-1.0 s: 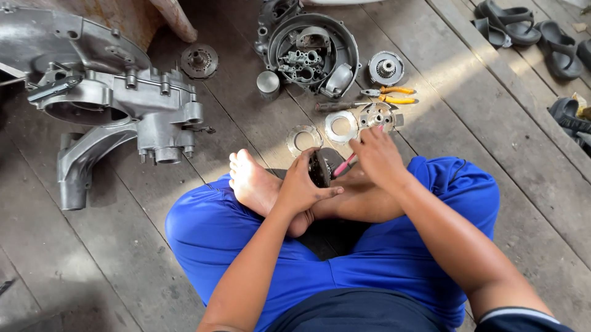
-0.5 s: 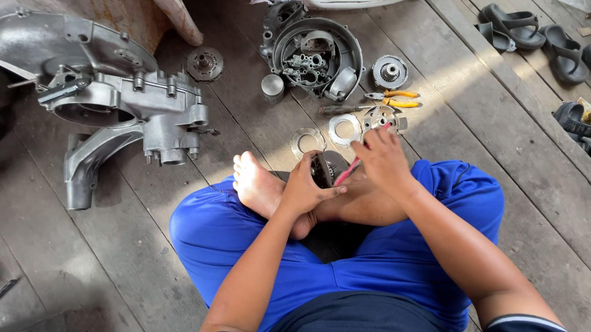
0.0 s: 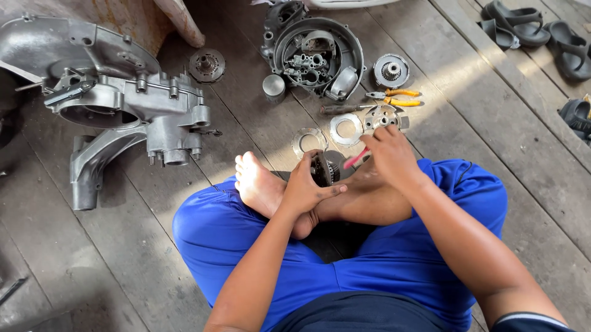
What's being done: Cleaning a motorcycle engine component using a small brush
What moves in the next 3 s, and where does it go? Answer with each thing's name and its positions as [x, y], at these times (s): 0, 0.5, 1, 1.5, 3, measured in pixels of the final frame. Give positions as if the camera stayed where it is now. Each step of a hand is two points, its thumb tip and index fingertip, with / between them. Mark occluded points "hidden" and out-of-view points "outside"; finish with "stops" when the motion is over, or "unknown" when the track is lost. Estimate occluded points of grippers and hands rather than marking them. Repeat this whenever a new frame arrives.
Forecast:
pink toothbrush: [358, 157] [351, 162] [344, 173] [350, 168] [352, 170]
left hand: [346, 190]/[322, 151] [325, 165]/[318, 156] [327, 161]/[318, 157] [327, 161]/[318, 158] [332, 165]/[322, 163]
right hand: [373, 147]/[364, 142] [368, 161]/[363, 154] [346, 172]/[351, 162] [356, 157]/[367, 156] [356, 160]/[371, 155]

